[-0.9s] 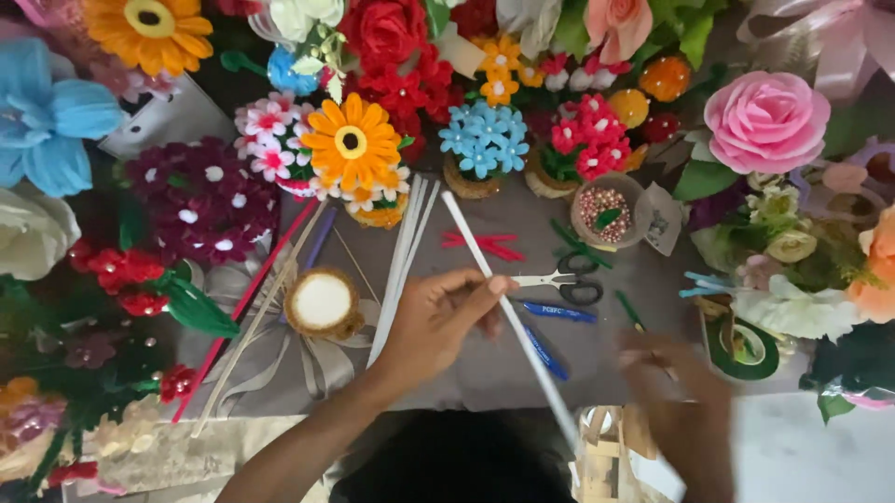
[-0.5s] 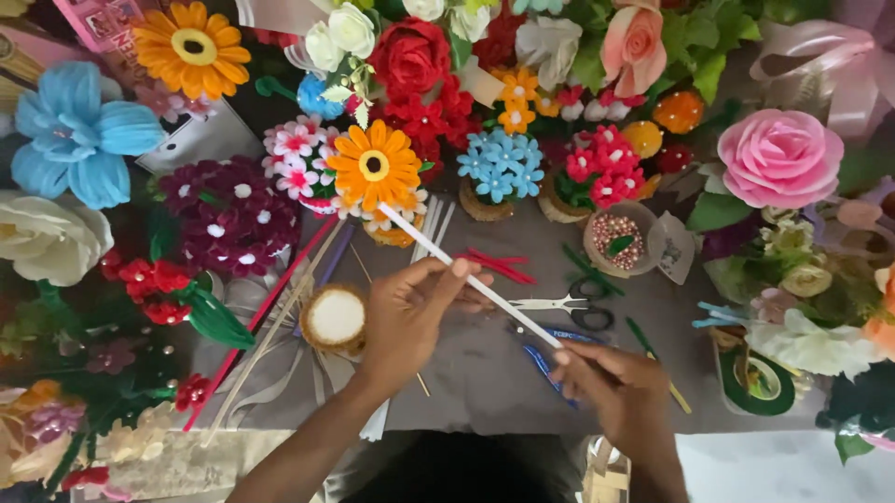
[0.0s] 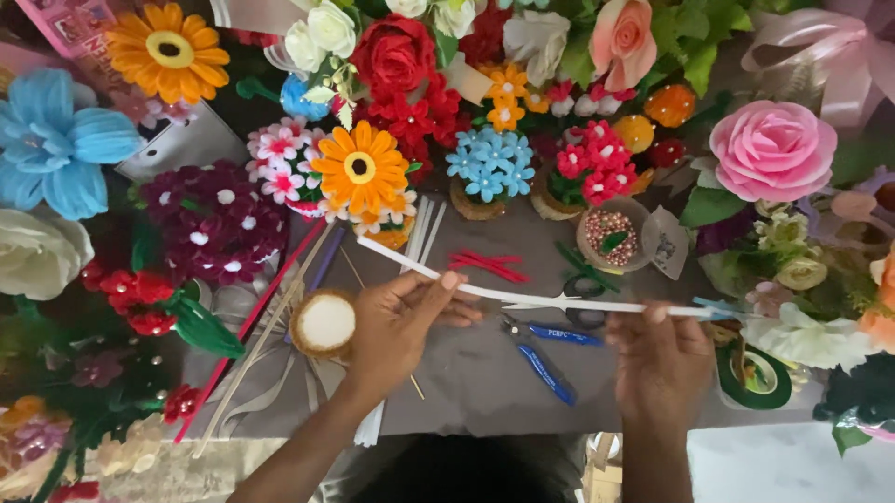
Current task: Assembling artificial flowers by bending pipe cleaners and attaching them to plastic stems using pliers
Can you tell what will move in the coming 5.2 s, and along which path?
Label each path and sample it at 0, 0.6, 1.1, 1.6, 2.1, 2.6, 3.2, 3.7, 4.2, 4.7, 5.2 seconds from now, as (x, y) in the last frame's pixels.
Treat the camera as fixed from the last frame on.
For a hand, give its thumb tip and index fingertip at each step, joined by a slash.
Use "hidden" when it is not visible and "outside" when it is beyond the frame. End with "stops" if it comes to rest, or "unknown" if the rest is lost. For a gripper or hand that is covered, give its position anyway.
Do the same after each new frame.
white pipe cleaner: (524, 299) (505, 298) (502, 283) (505, 280) (522, 267) (500, 256) (497, 260) (492, 258) (494, 258) (521, 296) (514, 307)
left hand: (454, 279)/(470, 287) (503, 264)/(517, 272) (510, 263)/(522, 267) (515, 260)/(526, 265) (531, 275)/(540, 273) (503, 254)/(512, 253) (501, 259)/(511, 255) (498, 256)/(510, 253) (500, 259)/(510, 256) (528, 311)/(532, 304) (524, 292)/(523, 275)
right hand: (655, 306)/(642, 312) (536, 315)/(533, 311) (513, 315)/(505, 313) (503, 307)/(496, 322) (522, 293)/(517, 305) (497, 318)/(532, 279) (508, 317)/(529, 297) (505, 324)/(522, 309) (508, 331)/(517, 324) (552, 289)/(548, 269) (539, 281)/(540, 274)

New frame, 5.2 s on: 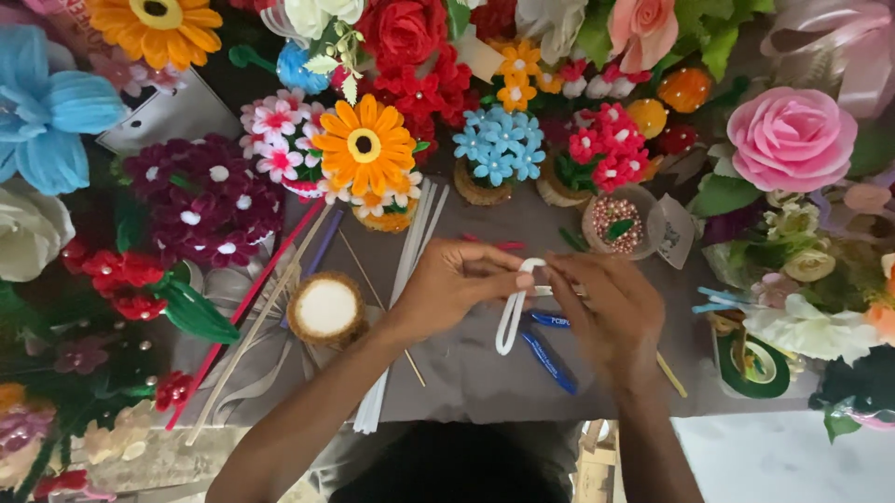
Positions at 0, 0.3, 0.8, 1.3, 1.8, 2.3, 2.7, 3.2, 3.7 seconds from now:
white pipe cleaner: (519, 296) (516, 290) (502, 278) (500, 274) (530, 278) stops
left hand: (529, 281)/(528, 263) (527, 268)/(523, 255) (516, 243)/(517, 238) (510, 239)/(510, 235) (538, 289)/(540, 277) (536, 288)/(541, 279) (536, 291)/(541, 284) stops
right hand: (546, 270)/(547, 262) (535, 276)/(539, 270) (506, 286)/(508, 280) (513, 279)/(512, 279) (579, 233)/(574, 241) (584, 230)/(576, 234) (586, 232)/(577, 239) stops

